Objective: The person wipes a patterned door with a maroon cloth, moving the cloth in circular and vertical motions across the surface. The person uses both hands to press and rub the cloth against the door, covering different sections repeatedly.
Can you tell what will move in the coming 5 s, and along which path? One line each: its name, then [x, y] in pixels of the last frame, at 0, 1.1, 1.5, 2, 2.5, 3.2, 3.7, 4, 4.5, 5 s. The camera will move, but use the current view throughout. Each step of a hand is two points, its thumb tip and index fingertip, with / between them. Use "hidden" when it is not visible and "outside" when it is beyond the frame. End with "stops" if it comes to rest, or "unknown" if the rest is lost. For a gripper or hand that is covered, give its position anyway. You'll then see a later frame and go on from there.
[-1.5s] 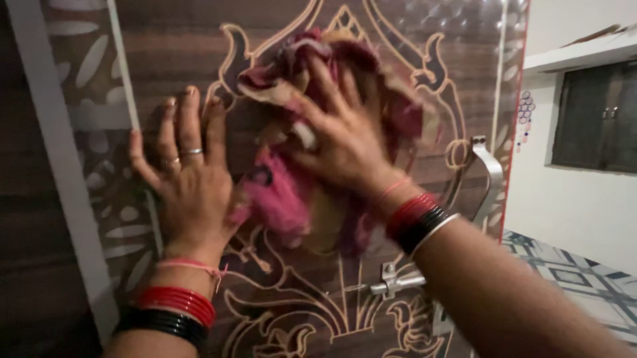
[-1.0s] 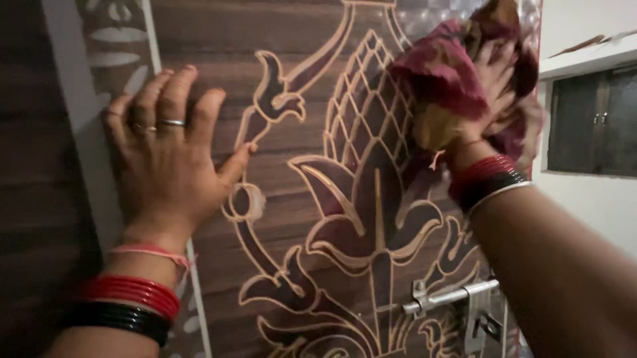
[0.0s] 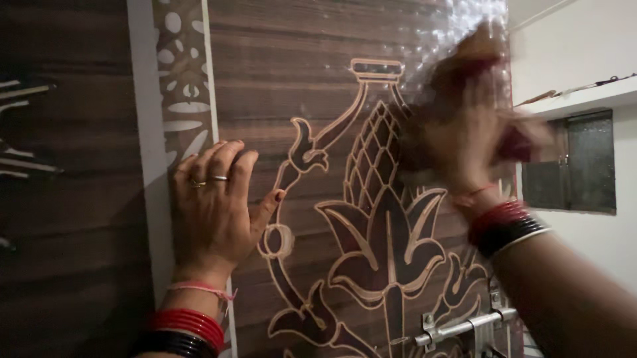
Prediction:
maroon patterned cloth: [476, 109] [269, 171] [273, 147] [277, 202] [261, 300] [275, 148] [277, 132] [269, 136] [265, 132] [266, 181]
left hand: [283, 190]/[252, 154] [291, 197]/[281, 148] [307, 147]/[281, 109] [305, 206]/[278, 171] [291, 319]/[256, 274] [290, 147]/[271, 95] unknown
right hand: [425, 107]/[476, 60] [240, 197]/[229, 144] [251, 165]/[237, 128] [254, 227]/[235, 192] [239, 345]/[206, 309] [250, 159]/[239, 136] [249, 143]/[244, 121] [245, 140]/[236, 119] [241, 150]/[233, 122] [237, 198]/[224, 169]

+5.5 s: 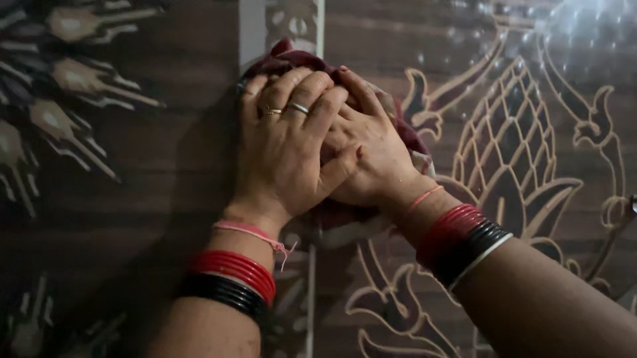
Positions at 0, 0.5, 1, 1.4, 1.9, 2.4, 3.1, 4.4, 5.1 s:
maroon patterned cloth: [333, 139] [191, 48] [100, 60] [107, 80] [104, 115] [31, 51] outside [131, 280] [271, 232]
left hand: [360, 142]/[338, 87] [196, 33]/outside [95, 38]/outside [102, 63]/[81, 10] [95, 112]/[83, 59] [33, 33]/outside outside [139, 317]/[135, 247] [303, 276]/[300, 220]
right hand: [299, 157]/[286, 109] [157, 54]/[138, 10] [67, 70]/[60, 24] [73, 98]/[63, 54] [67, 141]/[61, 101] outside outside [128, 309]/[112, 247] [253, 261]/[256, 206]

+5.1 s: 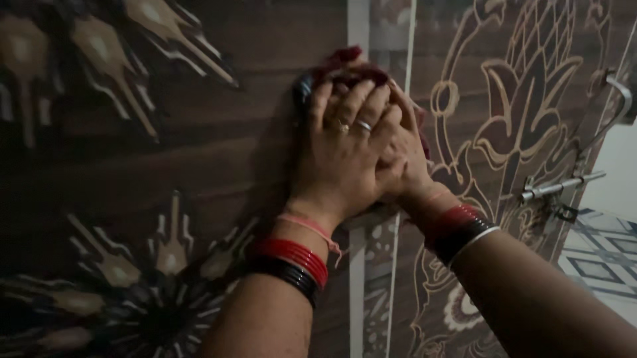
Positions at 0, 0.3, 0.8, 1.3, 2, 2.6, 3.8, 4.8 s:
maroon patterned cloth: [360, 124] [379, 177] [392, 246] [345, 294] outside [66, 346] [464, 213] [376, 281]
left hand: [401, 154]/[394, 106] [415, 213]/[407, 168] [420, 291]/[418, 243] [368, 341]/[365, 296] outside outside/[64, 346] [398, 247]/[395, 194] [394, 245]/[389, 196]
right hand: [341, 154]/[337, 103] [359, 205]/[355, 164] [368, 275]/[366, 232] [337, 333]/[321, 291] outside outside [434, 223]/[456, 209] [353, 310]/[360, 284]

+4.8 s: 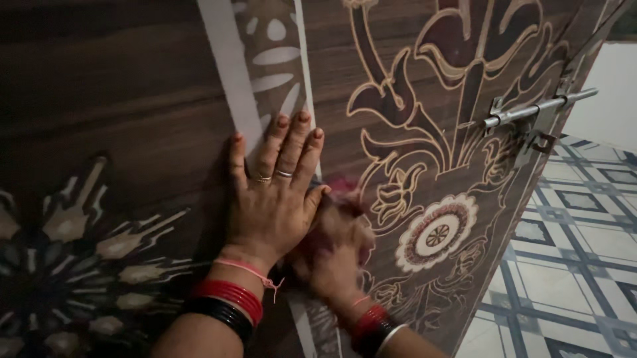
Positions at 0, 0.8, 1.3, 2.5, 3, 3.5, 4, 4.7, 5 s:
maroon patterned cloth: [333, 227] [442, 155] [417, 132] outside outside outside outside hidden hidden
left hand: [331, 188]/[319, 131] [329, 196]/[323, 137] [328, 199]/[321, 139] [184, 7]/outside unknown
right hand: [308, 256]/[317, 230] [419, 179]/[434, 146] [377, 143]/[427, 122] outside outside unknown

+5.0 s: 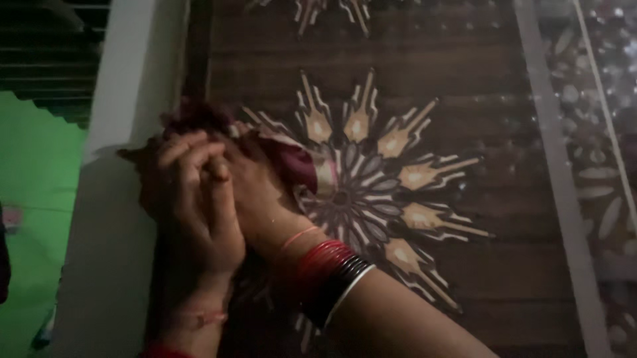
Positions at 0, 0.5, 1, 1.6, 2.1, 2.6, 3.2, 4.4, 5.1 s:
maroon patterned cloth: [249, 159] [424, 97] outside outside outside outside outside [485, 251] outside
left hand: [223, 169]/[217, 143] [444, 133]/[409, 109] outside outside outside outside outside [551, 306]/[529, 252] outside
right hand: [207, 181]/[198, 157] [378, 109]/[388, 60] outside outside outside outside outside [417, 267]/[422, 212] outside

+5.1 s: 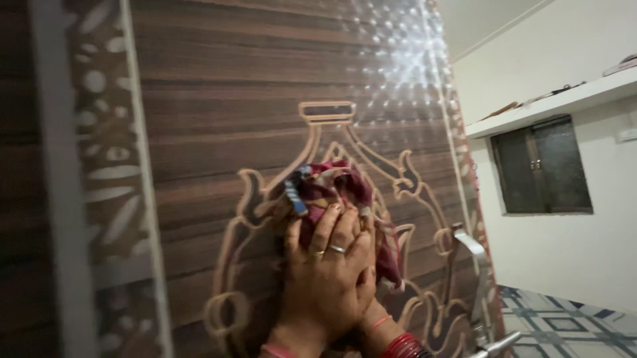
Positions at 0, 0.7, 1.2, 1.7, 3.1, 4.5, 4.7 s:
maroon patterned cloth: [343, 224] [454, 171] [444, 235] [469, 179] [527, 302] [171, 207] [56, 232]
left hand: [372, 265]/[367, 228] [405, 199]/[375, 167] [406, 196]/[375, 168] [401, 211]/[380, 169] [401, 214]/[378, 170] [221, 247]/[216, 198] [104, 278]/[91, 225]
right hand: [299, 229]/[323, 189] [431, 149]/[460, 139] [403, 239]/[423, 215] [450, 185]/[458, 169] [496, 279]/[488, 267] [239, 209]/[232, 176] [124, 226]/[104, 185]

